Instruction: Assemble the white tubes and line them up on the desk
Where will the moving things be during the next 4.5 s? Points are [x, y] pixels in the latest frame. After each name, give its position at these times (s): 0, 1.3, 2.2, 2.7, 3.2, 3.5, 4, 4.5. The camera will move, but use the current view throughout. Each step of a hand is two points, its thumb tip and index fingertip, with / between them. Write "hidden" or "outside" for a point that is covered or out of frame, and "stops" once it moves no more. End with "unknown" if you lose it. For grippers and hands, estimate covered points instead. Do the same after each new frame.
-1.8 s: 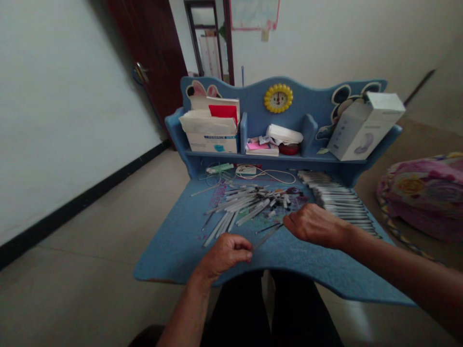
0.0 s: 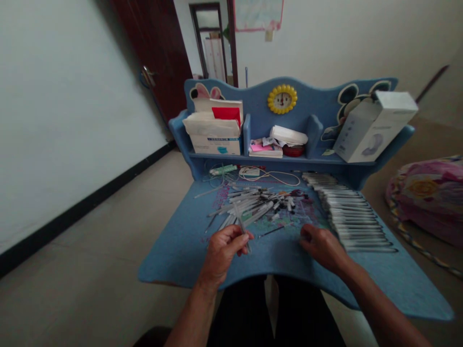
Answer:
translucent white pen tube: [242, 229] [248, 237] [248, 240] [252, 239] [264, 247] [268, 251] [270, 254] [277, 256]
small pen tip: hidden hidden hidden hidden [281, 220] [284, 227] [282, 234] [289, 237]
left hand: [248, 236]/[251, 237] [262, 248]/[259, 248] [254, 246]/[253, 247] [255, 249]/[252, 256] [263, 258]/[260, 266] [266, 263]/[265, 271] [266, 268]/[266, 277] [267, 276]/[262, 287]
right hand: [302, 240]/[302, 240] [266, 263]/[269, 266] [296, 216]/[294, 216] [290, 213]/[289, 215] [284, 225]/[283, 218] [287, 227]/[287, 226] [286, 233]/[287, 232] [292, 238]/[293, 237]

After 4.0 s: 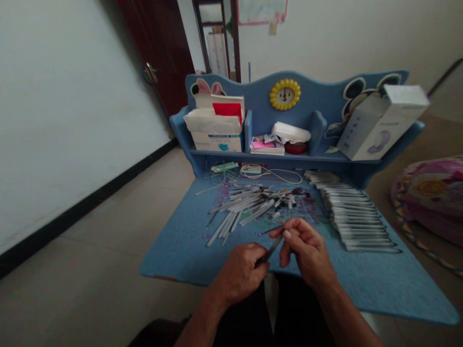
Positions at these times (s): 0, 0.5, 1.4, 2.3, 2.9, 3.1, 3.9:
translucent white pen tube: [269, 253] [276, 254] [277, 262] [275, 263] [277, 264] [277, 261] [281, 263]
left hand: [266, 266]/[265, 275] [266, 274]/[261, 284] [266, 280]/[258, 284] [265, 279]/[258, 284] [266, 281]/[263, 288] [266, 280]/[262, 285] [271, 277]/[269, 283]
right hand: [286, 232]/[287, 231] [292, 237]/[293, 235] [295, 254]/[297, 258] [292, 246]/[297, 262] [294, 243]/[300, 263] [294, 241]/[299, 260] [292, 241]/[304, 264]

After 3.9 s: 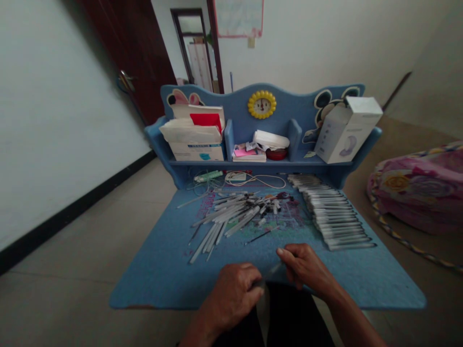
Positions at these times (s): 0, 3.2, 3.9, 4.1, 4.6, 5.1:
translucent white pen tube: [269, 274] [357, 251] stops
left hand: [258, 292]/[256, 299] [232, 247]/[236, 253] [228, 249]/[232, 254] [227, 247]/[231, 251] [216, 245]/[221, 255] [213, 244]/[217, 252]
right hand: [277, 250]/[290, 273] [259, 207]/[259, 210] [249, 212]/[249, 214] [246, 224]/[243, 227] [226, 273]/[212, 275] [248, 257]/[241, 253]

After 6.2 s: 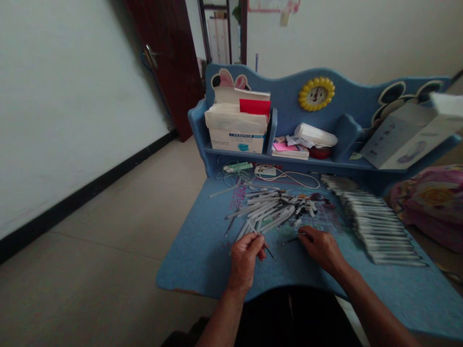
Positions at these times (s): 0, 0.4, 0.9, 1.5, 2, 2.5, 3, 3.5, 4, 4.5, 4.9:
thin black pen refill: [263, 245] [264, 242] [263, 238] [261, 236] [261, 237] [286, 254] [314, 250] [318, 252] [337, 221] stops
left hand: [263, 237]/[266, 245] [265, 237]/[268, 244] [265, 237]/[266, 235] [265, 237]/[265, 233] [265, 237]/[266, 234] [280, 245]/[283, 249] [275, 227]/[277, 228] [269, 228]/[271, 226] [280, 258]/[287, 251] [281, 260]/[288, 259] [280, 261]/[287, 260]
right hand: [301, 236]/[297, 234] [306, 242]/[298, 238] [307, 249]/[301, 245] [307, 250]/[301, 246] [306, 251]/[299, 249] [284, 256]/[278, 258] [310, 255]/[312, 262] [313, 260]/[315, 265] [326, 229]/[325, 232] [324, 226]/[322, 227] [323, 227]/[321, 228]

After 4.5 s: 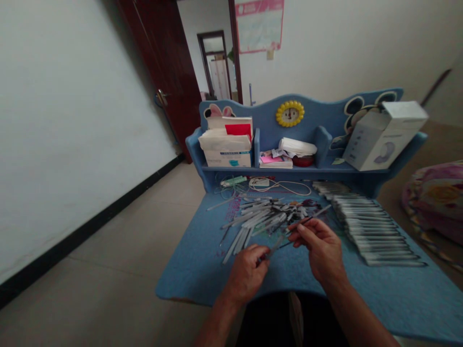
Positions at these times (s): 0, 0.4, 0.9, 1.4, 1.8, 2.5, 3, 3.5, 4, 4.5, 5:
translucent white pen tube: [275, 247] [275, 247] [275, 250] [273, 257] [272, 255] [265, 242] [265, 244] [268, 248] [269, 249] [270, 250] [272, 252]
thin black pen refill: [310, 219] [309, 221] [295, 232] [283, 246] hidden hidden hidden hidden hidden hidden hidden
small pen tip: hidden hidden hidden hidden hidden hidden [289, 216] [272, 232] [272, 234] [273, 235] [277, 240]
left hand: [266, 263]/[273, 262] [266, 264]/[273, 263] [267, 264]/[273, 266] [268, 266]/[273, 264] [272, 263]/[274, 259] [265, 254]/[269, 250] [265, 256]/[269, 253] [268, 260]/[272, 258] [268, 261]/[273, 260] [270, 262]/[273, 262] [271, 267]/[274, 268]
right hand: [298, 226]/[299, 228] [297, 227]/[298, 229] [291, 232]/[291, 235] [281, 245]/[279, 250] [277, 250]/[275, 246] [290, 220]/[292, 224] [288, 216]/[288, 222] [273, 232]/[273, 235] [274, 234]/[274, 237] [275, 235]/[275, 239] [278, 242]/[274, 237]

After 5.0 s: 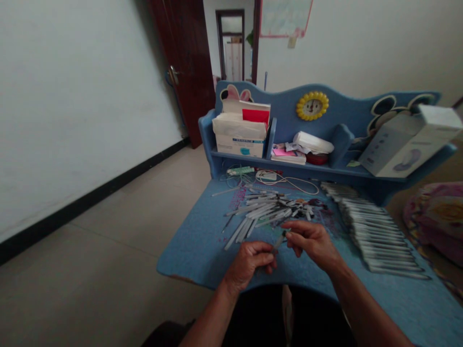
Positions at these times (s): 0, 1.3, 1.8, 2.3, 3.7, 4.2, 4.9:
translucent white pen tube: [278, 244] [279, 249] [280, 249] [280, 249] [279, 250] [283, 252] [268, 253]
small pen tip: [284, 233] [288, 238] [288, 238] [287, 240] [285, 240] [278, 233] [269, 225]
left hand: [274, 258]/[277, 260] [275, 264]/[278, 265] [275, 263]/[278, 263] [276, 263]/[278, 262] [277, 264]/[278, 259] [282, 269]/[281, 266] [273, 258]/[272, 254]
right hand: [286, 235]/[281, 230] [288, 238]/[291, 243] [287, 236]/[293, 244] [286, 237]/[291, 246] [284, 235]/[292, 247] [289, 237]/[297, 250] [302, 218]/[300, 220]

